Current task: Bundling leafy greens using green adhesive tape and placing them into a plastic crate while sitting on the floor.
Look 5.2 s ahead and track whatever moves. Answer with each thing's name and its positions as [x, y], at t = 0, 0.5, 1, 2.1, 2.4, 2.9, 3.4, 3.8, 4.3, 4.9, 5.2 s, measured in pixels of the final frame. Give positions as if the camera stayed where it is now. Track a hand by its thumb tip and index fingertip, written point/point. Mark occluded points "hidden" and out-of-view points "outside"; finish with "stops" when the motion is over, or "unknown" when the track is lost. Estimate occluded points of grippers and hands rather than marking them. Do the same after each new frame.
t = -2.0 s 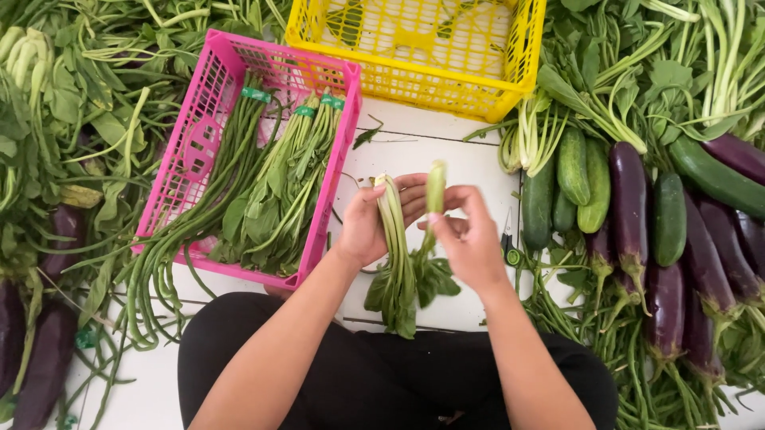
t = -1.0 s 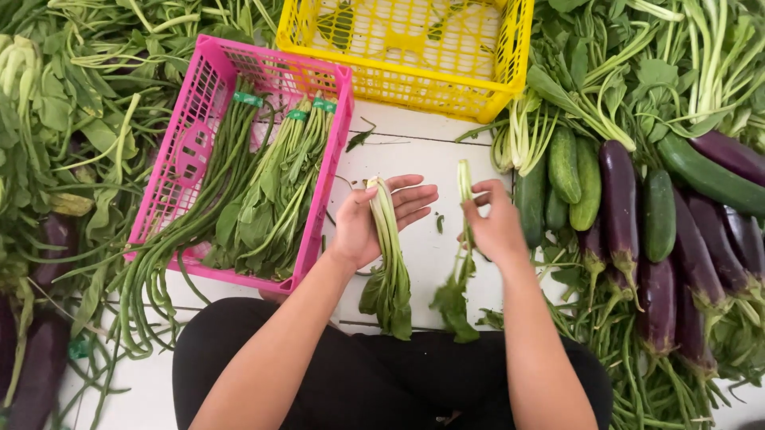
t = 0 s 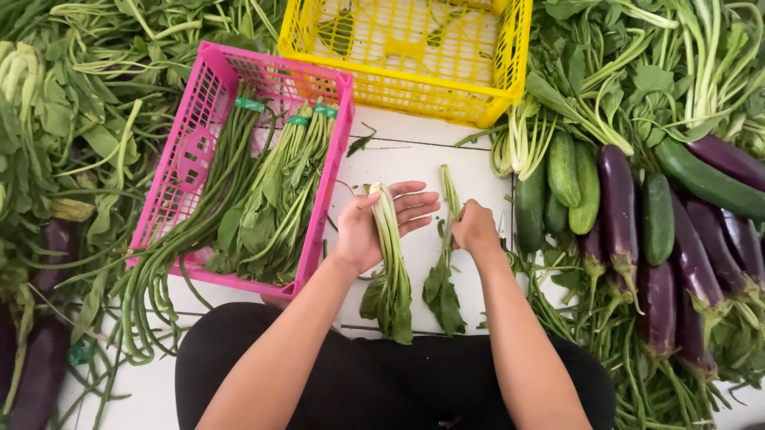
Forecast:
bunch of leafy greens with pale stems: [392, 268] [391, 267] [389, 268] [384, 261] [436, 242] [433, 239] [439, 257] stops
roll of green adhesive tape: hidden hidden hidden hidden [371, 259] [369, 254] [368, 251] [368, 254] [417, 238] [435, 246] [444, 249]
left hand: [374, 192]/[421, 181] [376, 192]/[423, 182] [376, 193]/[423, 181] [362, 183]/[408, 166] [356, 183]/[398, 167] [396, 262]/[372, 263] [373, 277]/[368, 274] [366, 273]/[368, 270] [394, 253]/[402, 254] [426, 249]/[414, 256] [425, 244]/[416, 256]
right hand: [458, 224]/[461, 222] [453, 216]/[447, 201] [449, 207]/[456, 189] [386, 239]/[392, 195] [430, 201]/[447, 167] [435, 195]/[444, 178] [428, 219]/[450, 180] [427, 227]/[455, 186] [426, 240]/[420, 208] [443, 257]/[445, 236] [448, 260]/[446, 239]

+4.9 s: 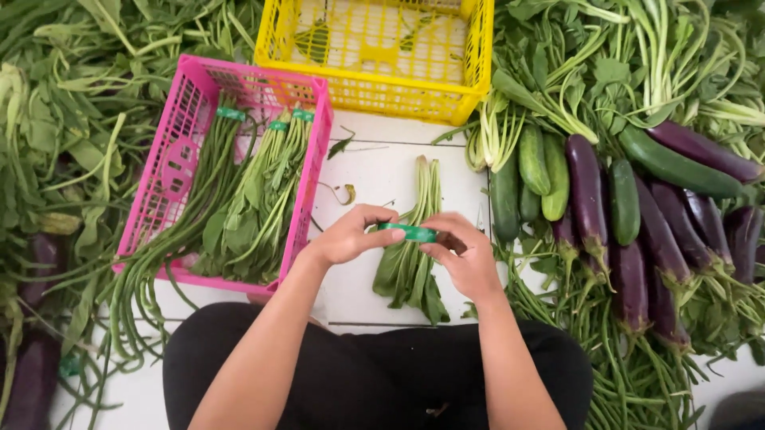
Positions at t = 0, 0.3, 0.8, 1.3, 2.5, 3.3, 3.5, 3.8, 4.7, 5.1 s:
roll of green adhesive tape: [408, 233] [416, 235] [413, 240] [412, 241] [408, 248] [406, 239] [416, 229] [414, 219] stops
left hand: [399, 237]/[389, 244] [399, 232]/[391, 245] [393, 231]/[391, 242] [406, 238]/[398, 254] [399, 247]/[400, 254] [389, 247]/[413, 245] [399, 248]/[422, 229] [406, 247]/[424, 218] stops
right hand: [418, 245]/[419, 225] [421, 246]/[419, 227] [434, 244]/[422, 235] [423, 242]/[411, 222] [412, 251]/[408, 250] [421, 234]/[416, 224] [428, 226]/[424, 218] [427, 223]/[423, 218] [421, 225]/[423, 221] [424, 219]/[425, 221]

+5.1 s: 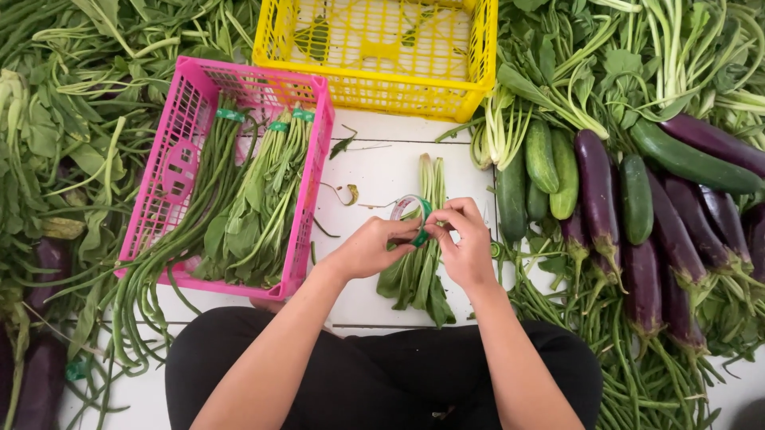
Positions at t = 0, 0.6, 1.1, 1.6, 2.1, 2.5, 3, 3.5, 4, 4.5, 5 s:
roll of green adhesive tape: [411, 220] [411, 222] [419, 226] [413, 225] [412, 224] [399, 228] [393, 229] [393, 232] [391, 236] stops
left hand: [409, 251]/[425, 220] [412, 251]/[427, 221] [414, 252]/[429, 222] [413, 243]/[416, 234] [412, 239]/[407, 235] [409, 232]/[399, 231] [398, 231]/[392, 233] [402, 241]/[379, 245] [406, 248]/[386, 240] [406, 252]/[406, 232] [399, 253]/[406, 237]
right hand: [426, 219]/[427, 222] [428, 220]/[429, 229] [434, 220]/[432, 230] [430, 217]/[424, 217] [431, 214]/[425, 219] [420, 223]/[419, 222] [432, 220]/[431, 221] [435, 223]/[435, 221] [436, 223]/[435, 222] [448, 219]/[446, 221] [450, 215]/[444, 219]

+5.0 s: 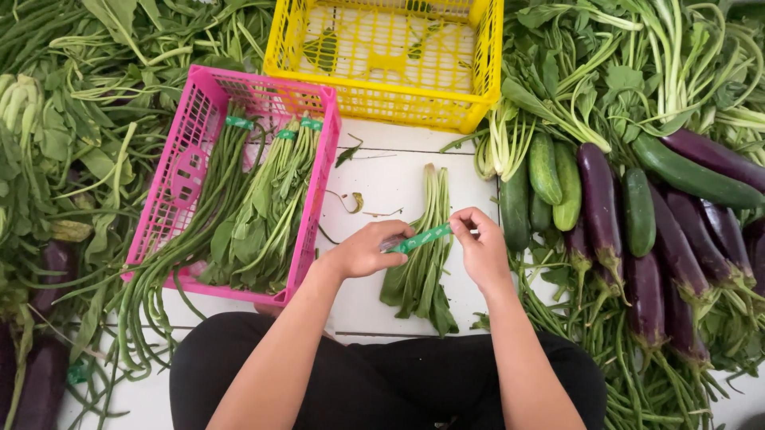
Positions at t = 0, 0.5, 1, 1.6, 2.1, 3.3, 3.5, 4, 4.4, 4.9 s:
roll of green adhesive tape: [396, 245] [396, 247] [380, 273] [383, 284] stops
scissors with black and green handles: hidden hidden hidden hidden hidden [489, 245] [490, 247] [487, 245] [487, 244] [463, 277]
left hand: [404, 258]/[411, 242] [407, 261]/[410, 240] [406, 286]/[420, 240] [407, 297]/[428, 238] [409, 294]/[427, 236] [410, 285]/[424, 226] stops
right hand: [455, 221]/[449, 225] [454, 222]/[450, 225] [441, 227]/[440, 227] [446, 224]/[448, 220] [443, 235]/[442, 232] [496, 252]/[503, 246] [499, 256]/[503, 248] [498, 255]/[501, 252] [484, 257]/[487, 246] [454, 292]/[459, 271]

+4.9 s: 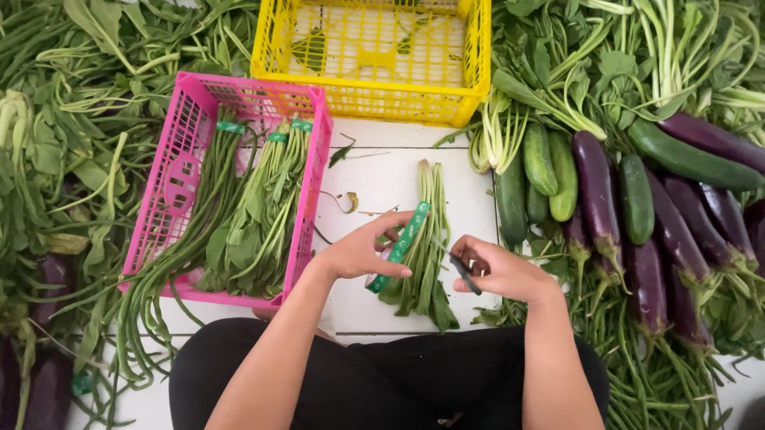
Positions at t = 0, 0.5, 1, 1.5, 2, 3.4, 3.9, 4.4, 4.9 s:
scissors with black and green handles: [460, 269] [441, 279] [438, 276] [437, 274] [437, 273] [458, 271] [478, 223] [470, 221] [472, 226]
left hand: [408, 276]/[417, 216] [409, 280]/[418, 220] [407, 282]/[418, 223] [409, 283]/[420, 224] [409, 282]/[420, 224] [407, 282]/[411, 213] [405, 282]/[409, 212] [406, 282]/[413, 213] [410, 291]/[421, 223]
right hand: [452, 285]/[456, 262] [436, 300]/[441, 276] [435, 297]/[441, 276] [433, 297]/[444, 278] [434, 297]/[443, 276] [453, 290]/[452, 269] [483, 236]/[483, 232] [469, 224]/[467, 220] [431, 221]/[429, 213]

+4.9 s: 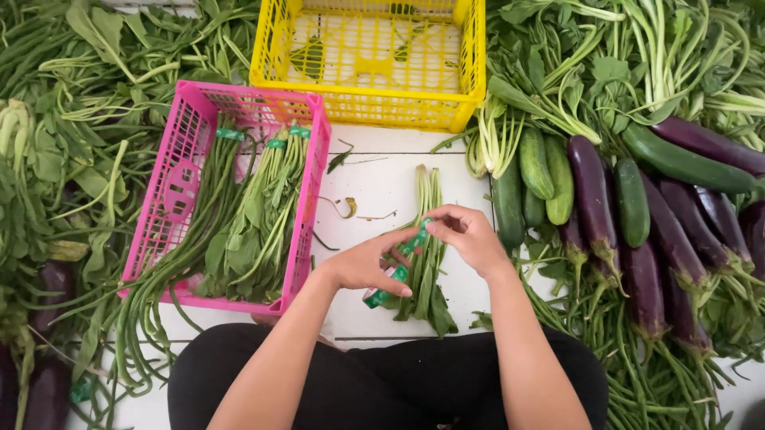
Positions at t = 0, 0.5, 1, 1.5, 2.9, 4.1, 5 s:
bunch of leafy greens with pale stems: [426, 251] [426, 251] [426, 251] [426, 251] [426, 251] [417, 241] [402, 253]
roll of green adhesive tape: [381, 290] [371, 283] [350, 281] stops
strip of green tape: [417, 238] [440, 207] [448, 201] [458, 196] [441, 194] [436, 140] [483, 157]
left hand: [407, 298]/[417, 230] [399, 286]/[398, 248] [387, 281]/[375, 254] [390, 249]/[385, 243] [391, 220]/[396, 204] [396, 213]/[405, 206] [357, 179]/[402, 178]
right hand: [428, 227]/[425, 220] [456, 200]/[457, 197] [465, 197]/[466, 195] [475, 190]/[476, 189] [460, 193]/[455, 189] [418, 191]/[445, 147] [412, 218]/[475, 167]

